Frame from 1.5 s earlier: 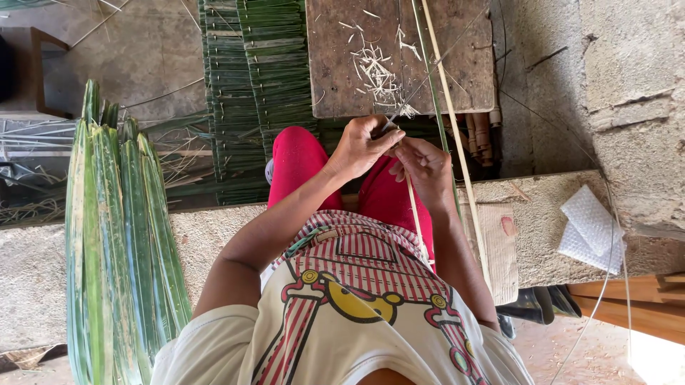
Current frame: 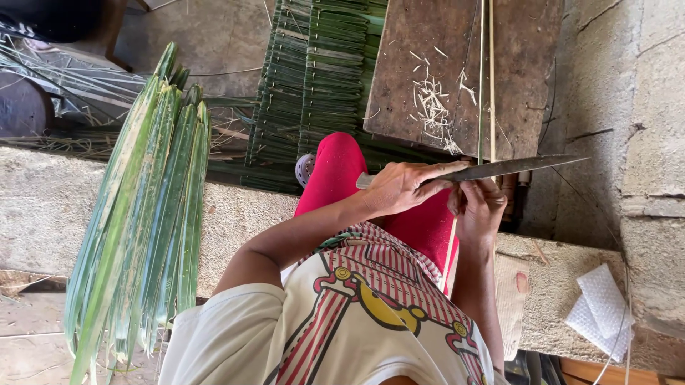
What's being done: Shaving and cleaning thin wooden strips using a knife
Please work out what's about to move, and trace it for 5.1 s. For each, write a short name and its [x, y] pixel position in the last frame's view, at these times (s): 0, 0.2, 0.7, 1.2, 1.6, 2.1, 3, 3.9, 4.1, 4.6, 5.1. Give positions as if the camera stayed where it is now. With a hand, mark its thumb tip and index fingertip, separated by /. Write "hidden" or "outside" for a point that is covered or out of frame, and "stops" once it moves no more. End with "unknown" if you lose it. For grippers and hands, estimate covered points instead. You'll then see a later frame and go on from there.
long dark-bladed knife: [479, 171] [474, 171] [471, 169] [476, 174] [475, 176] [477, 179] [473, 183] [470, 187] [471, 184] [473, 192] [468, 191]
thin green-backed bamboo strip: [453, 233] [451, 235] [447, 231] [448, 245] [448, 243] [448, 249] [449, 253] [448, 257] stops
left hand: [450, 184]/[468, 162] [446, 181]/[464, 158] [439, 180]/[457, 157] [443, 184]/[464, 155] [437, 182]/[460, 158] [435, 183]/[457, 158] [436, 184]/[463, 160] [436, 186]/[463, 164] [436, 182]/[459, 168] [441, 193]/[469, 164] [440, 190]/[466, 165]
right hand: [462, 176]/[461, 174] [459, 178]/[459, 178] [452, 185]/[454, 175] [455, 182]/[453, 191] [447, 183]/[446, 182] [444, 184]/[446, 171] [441, 185]/[447, 170] [440, 188]/[444, 174] [436, 190]/[432, 188] [441, 193]/[441, 178] [438, 192]/[437, 185]

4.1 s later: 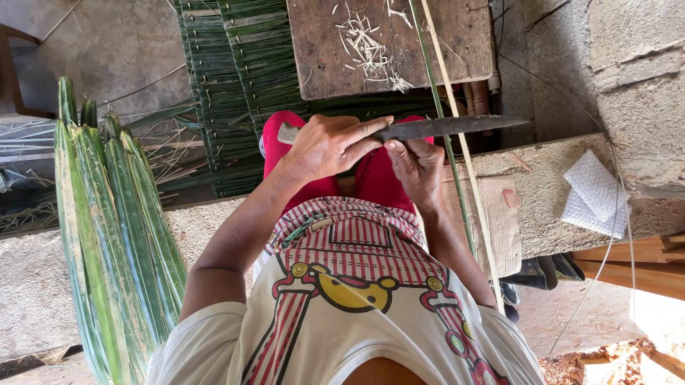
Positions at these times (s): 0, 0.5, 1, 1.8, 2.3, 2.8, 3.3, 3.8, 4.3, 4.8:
long dark-bladed knife: [413, 129] [415, 139] [410, 139] [414, 138] [411, 142] [411, 137] [411, 141] [408, 102] [421, 112] [431, 100]
thin green-backed bamboo strip: [417, 209] [419, 212] [417, 212] [419, 216] [416, 212] [417, 216] [418, 216] [393, 132] [412, 193] [412, 195]
left hand: [377, 140]/[394, 117] [384, 150]/[400, 111] [383, 147]/[399, 112] [381, 148]/[394, 123] [383, 151]/[398, 114] [381, 148]/[394, 125] [382, 151]/[394, 125] [373, 126]/[382, 105] [391, 142]/[391, 97] [390, 138]/[391, 99]
right hand: [387, 144]/[382, 142] [391, 146]/[387, 130] [389, 146]/[386, 138] [387, 139]/[384, 142] [385, 145]/[383, 145] [388, 148]/[384, 144] [382, 146]/[380, 136] [401, 139]/[384, 136] [405, 131]/[394, 117] [397, 125]/[399, 121]

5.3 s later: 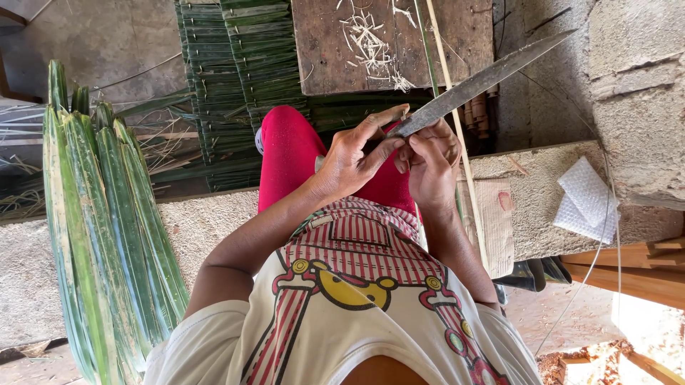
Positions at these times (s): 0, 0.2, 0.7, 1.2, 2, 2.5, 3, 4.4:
long dark-bladed knife: [447, 101] [448, 100] [451, 99] [451, 93] [431, 68] [440, 102] [440, 107] [448, 108]
left hand: [403, 138]/[406, 104] [401, 138]/[406, 102] [399, 141]/[402, 105] [401, 142]/[403, 111] [386, 123]/[385, 84] [402, 138]/[404, 98] [402, 144]/[405, 105] [405, 143]/[409, 106]
right hand: [410, 135]/[411, 130] [410, 134]/[414, 131] [411, 133]/[414, 135] [409, 134]/[416, 139] [405, 121]/[405, 116] [407, 122]/[401, 119] [410, 136]/[407, 121] [409, 134]/[410, 133]

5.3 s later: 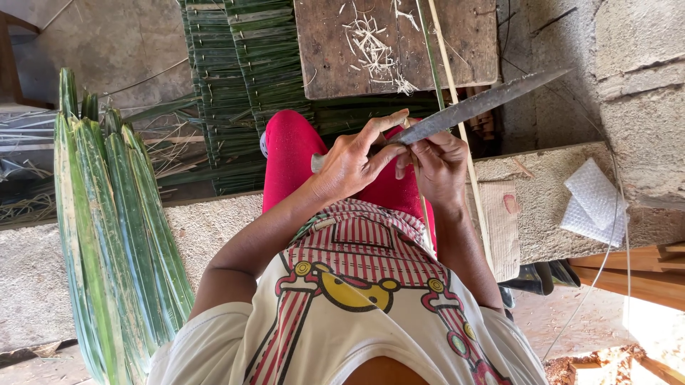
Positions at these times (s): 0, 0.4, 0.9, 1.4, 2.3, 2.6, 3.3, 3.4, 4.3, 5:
long dark-bladed knife: [446, 117] [441, 119] [437, 119] [430, 125] [427, 125] [425, 126] [422, 122] [423, 121] [421, 102] [421, 119]
thin green-backed bamboo strip: [423, 203] [424, 216] [426, 229] [420, 206] [424, 226] [423, 221] [424, 230] [424, 230] [403, 129] [421, 213]
left hand: [402, 149]/[406, 114] [401, 149]/[409, 113] [398, 143]/[407, 119] [393, 150]/[404, 103] [388, 144]/[402, 123] [390, 148]/[401, 117] [386, 144]/[390, 126] [387, 143]/[392, 122] [385, 130]/[397, 105] [388, 142]/[401, 105]
right hand: [411, 137]/[409, 126] [413, 142]/[406, 133] [406, 139]/[408, 144] [400, 139]/[401, 127] [399, 140]/[399, 136] [398, 138]/[398, 123] [398, 138]/[397, 143] [398, 139]/[397, 139] [401, 132]/[401, 135] [401, 136]/[399, 117]

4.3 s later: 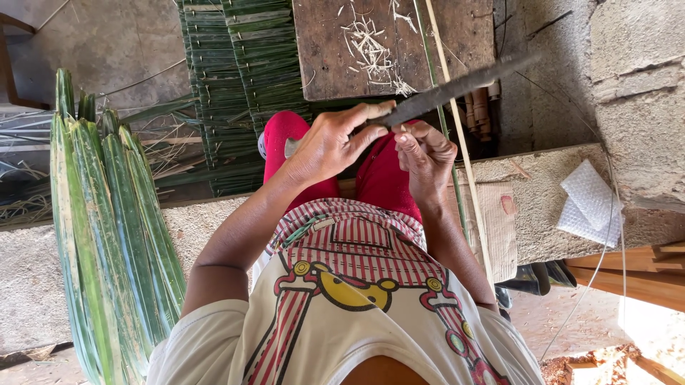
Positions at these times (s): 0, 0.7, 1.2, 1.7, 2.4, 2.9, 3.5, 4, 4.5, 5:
long dark-bladed knife: [421, 103] [421, 120] [422, 108] [425, 121] [417, 104] [391, 59] [405, 65] [438, 78] [439, 105] [433, 112]
thin green-backed bamboo strip: [402, 129] [420, 214] [420, 214] [421, 211] [405, 131] [417, 189] [419, 189] [415, 190] [423, 212] [403, 123]
left hand: [385, 131]/[397, 106] [388, 143]/[401, 106] [385, 137]/[399, 109] [387, 143]/[403, 119] [384, 129]/[397, 104] [373, 108]/[378, 94] [390, 115]/[388, 102] [394, 110]/[382, 124] [408, 136]/[388, 135] [406, 143]/[375, 139]
right hand: [400, 133]/[400, 136] [401, 137]/[399, 118] [405, 130]/[403, 125] [400, 137]/[402, 132] [398, 134]/[397, 127] [409, 136]/[402, 118] [408, 131]/[425, 141] [401, 133]/[399, 123] [408, 141]/[406, 128] [406, 144]/[407, 132]

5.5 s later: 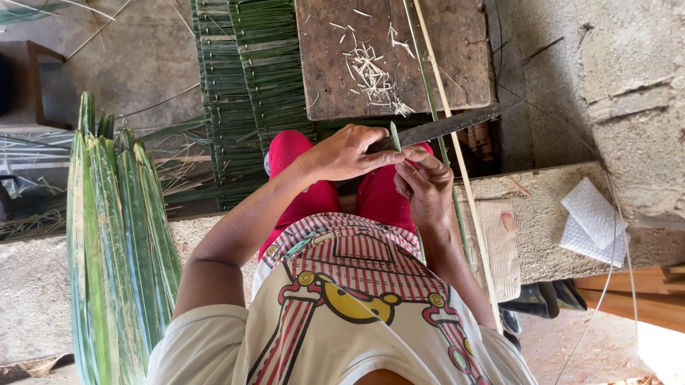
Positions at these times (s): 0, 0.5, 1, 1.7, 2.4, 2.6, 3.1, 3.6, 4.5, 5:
long dark-bladed knife: [422, 133] [421, 133] [418, 135] [412, 143] [416, 139] [415, 137] [414, 140] [413, 139] [403, 142] [404, 134]
thin green-backed bamboo strip: [396, 139] [394, 136] [392, 144] [383, 152] [389, 147] [389, 146] [387, 148] [384, 148] [386, 150] [391, 144]
left hand: [401, 157]/[377, 160] [398, 146]/[375, 158] [408, 164]/[383, 163] [397, 176]/[381, 165] [405, 167]/[384, 159] [406, 164]/[385, 159] [403, 172]/[392, 156] [403, 169]/[380, 161] [399, 167]/[379, 162] [403, 163]/[380, 163]
right hand: [399, 163]/[401, 152] [399, 161]/[401, 154] [396, 162]/[396, 155] [387, 170]/[390, 161] [394, 162]/[395, 155] [395, 161]/[396, 154] [392, 163]/[393, 157] [390, 162]/[392, 156] [390, 164]/[389, 158] [396, 158]/[395, 152]

